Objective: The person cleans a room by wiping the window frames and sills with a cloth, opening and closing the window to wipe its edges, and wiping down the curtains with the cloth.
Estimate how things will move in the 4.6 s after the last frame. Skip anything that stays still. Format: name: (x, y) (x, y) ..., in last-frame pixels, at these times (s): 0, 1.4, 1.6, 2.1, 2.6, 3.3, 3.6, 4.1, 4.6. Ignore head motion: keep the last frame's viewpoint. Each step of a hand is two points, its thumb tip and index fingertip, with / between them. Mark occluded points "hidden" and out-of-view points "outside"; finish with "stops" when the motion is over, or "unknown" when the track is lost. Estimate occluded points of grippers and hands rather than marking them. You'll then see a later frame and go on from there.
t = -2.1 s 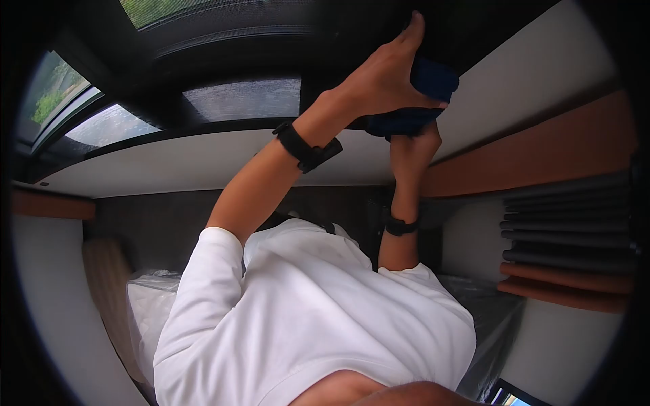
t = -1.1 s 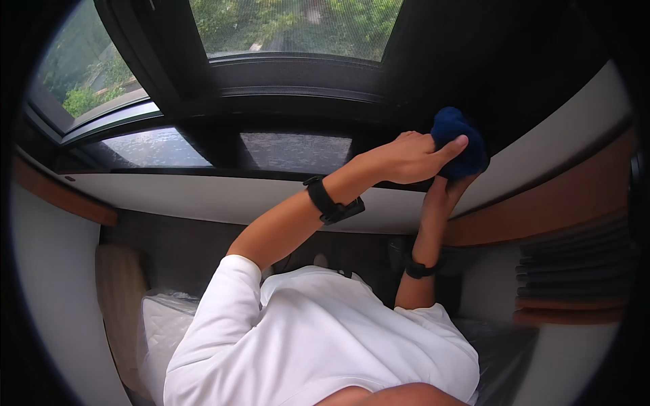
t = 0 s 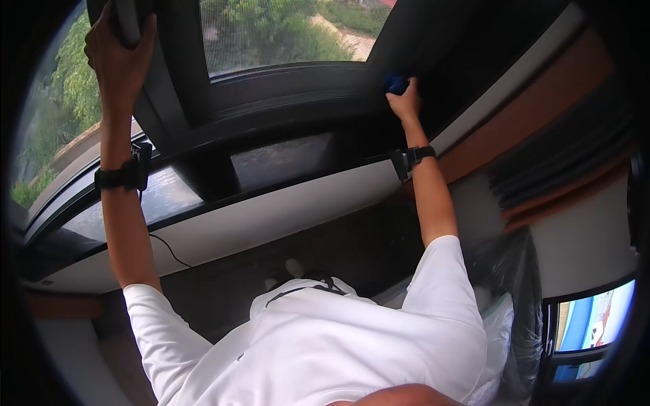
blue and grey cloth: (397, 84) (318, 104) (284, 118) (329, 105) (274, 117) (365, 97) (283, 110) (210, 144) (186, 118)
left hand: (155, 11)/(136, 7) (147, 18)/(134, 15) (163, 39)/(148, 31) (254, 142)/(245, 130) (292, 132)/(279, 130) (371, 122)/(364, 105) (295, 130)/(281, 113) (208, 159)/(204, 149) (156, 118)/(188, 126)
right hand: (390, 90)/(407, 78) (313, 121)/(316, 107) (295, 123)/(301, 108) (306, 115)/(318, 112) (282, 125)/(286, 122) (379, 117)/(378, 111) (315, 164)/(301, 146) (237, 172)/(238, 144) (194, 141)/(168, 101)

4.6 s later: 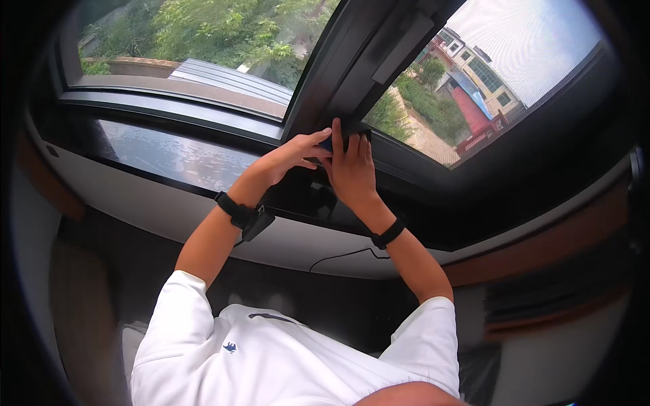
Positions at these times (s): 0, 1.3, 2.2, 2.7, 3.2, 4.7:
blue and grey cloth: (340, 140) (340, 85) (356, 131) (409, 90) outside (379, 128)
left hand: (328, 125)/(330, 144) (337, 116)/(327, 107) (346, 98)/(333, 106) (431, 47)/outside (418, 44)/(424, 10) (416, 47)/(425, 16)
right hand: (327, 158)/(339, 118) (330, 118)/(334, 84) (365, 141)/(351, 126) (415, 83)/(413, 57) outside (394, 130)/(376, 116)

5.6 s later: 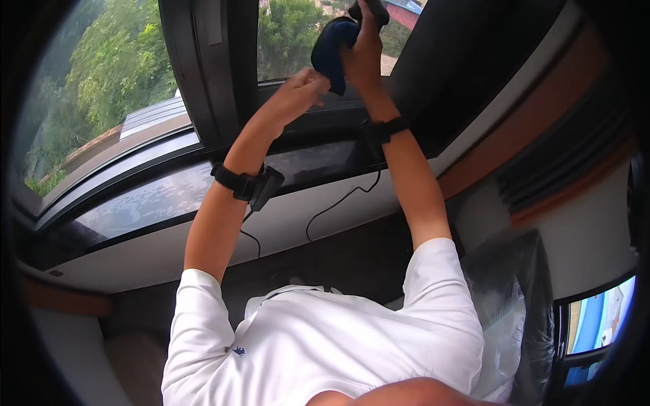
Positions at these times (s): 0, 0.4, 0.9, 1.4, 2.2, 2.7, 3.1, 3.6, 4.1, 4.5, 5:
blue and grey cloth: (337, 49) (352, 14) (373, 71) (276, 42) (283, 103) (375, 94) (235, 134) (214, 126) (194, 118) (179, 112) (114, 148)
left hand: (322, 81)/(326, 83) (337, 15)/(343, 22) (369, 57)/(367, 65) (243, 79)/(249, 73) (305, 104)/(294, 93) (362, 123)/(354, 111) (241, 154)/(223, 116) unknown
right hand: (335, 20)/outside (361, 18)/outside (377, 69)/(412, 56) (240, 76)/(231, 51) (299, 113)/(283, 94) (361, 91)/(373, 79) (222, 142)/(230, 108) unknown

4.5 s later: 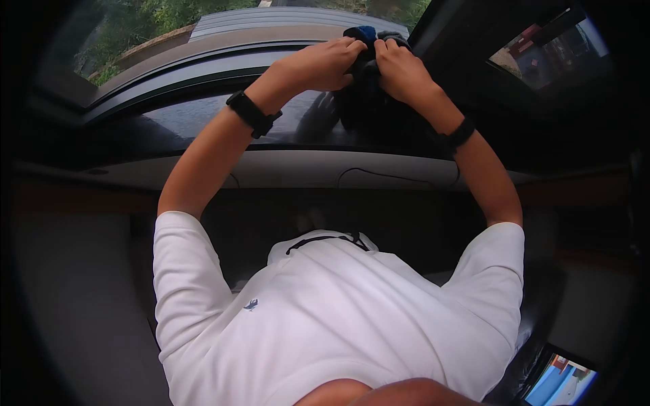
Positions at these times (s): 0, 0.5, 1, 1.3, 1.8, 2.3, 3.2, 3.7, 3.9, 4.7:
blue and grey cloth: (370, 49) (277, 53) (367, 47) (389, 47) (360, 47) (277, 56) (439, 64) (423, 60) (375, 53) (445, 89)
left hand: (345, 77)/(356, 45) (284, 84)/(278, 39) (345, 55)/(359, 41) (361, 52)/(374, 41) (324, 58)/(331, 53) (257, 72)/(261, 67) (419, 85)/(426, 69) (391, 72)/(404, 56) (351, 63)/(358, 48) (435, 82)/(424, 56)
right hand: (379, 70)/(376, 51) (284, 61)/(282, 43) (379, 74)/(370, 47) (400, 67)/(385, 42) (369, 62)/(373, 50) (298, 77)/(292, 60) (447, 72)/(453, 63) (420, 75)/(430, 68) (381, 77)/(390, 65) (470, 120)/(472, 100)

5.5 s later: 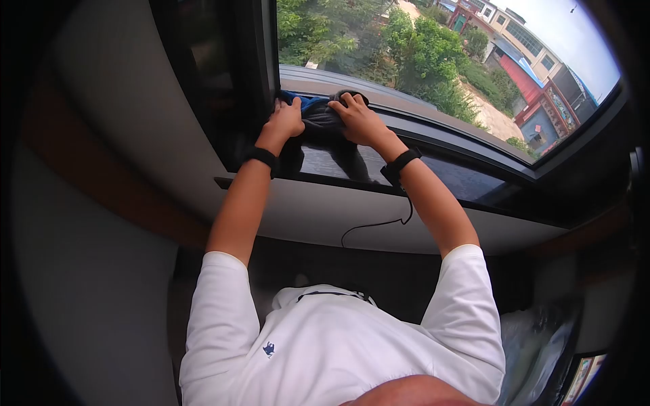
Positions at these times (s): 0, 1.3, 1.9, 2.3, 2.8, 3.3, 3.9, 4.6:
blue and grey cloth: (318, 112) (301, 80) (304, 89) (315, 27) (430, 72) (520, 104) (418, 56) (422, 84)
left hand: (296, 121)/(294, 104) (305, 101)/(304, 83) (305, 105)/(306, 104) (317, 44)/(299, 33) (451, 89)/(435, 55) (520, 119)/(528, 96) (404, 72)/(419, 60) (416, 78)/(407, 68)
right hand: (345, 124)/(330, 102) (322, 78)/(306, 70) (307, 94)/(296, 87) (333, 32)/(315, 15) (466, 106)/(464, 81) (525, 128)/(538, 104) (425, 112)/(419, 104) (464, 122)/(458, 111)

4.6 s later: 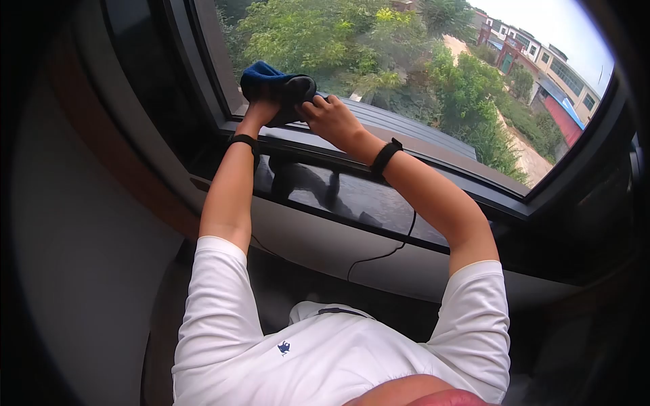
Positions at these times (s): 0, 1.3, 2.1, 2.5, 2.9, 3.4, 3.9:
blue and grey cloth: (278, 91) (428, 124) (538, 125) (535, 143) (476, 91) (440, 53) (456, 124)
left hand: (292, 88)/(290, 81) (428, 128)/(440, 134) (518, 143)/(517, 114) (516, 148)/(522, 120) (432, 100)/(417, 64) (400, 33)/(378, 8) (447, 116)/(463, 89)
right hand: (322, 120)/(312, 109) (435, 149)/(417, 127) (550, 143)/(569, 119) (533, 177)/(551, 147) (482, 121)/(515, 92) (441, 101)/(471, 77) (466, 163)/(472, 127)

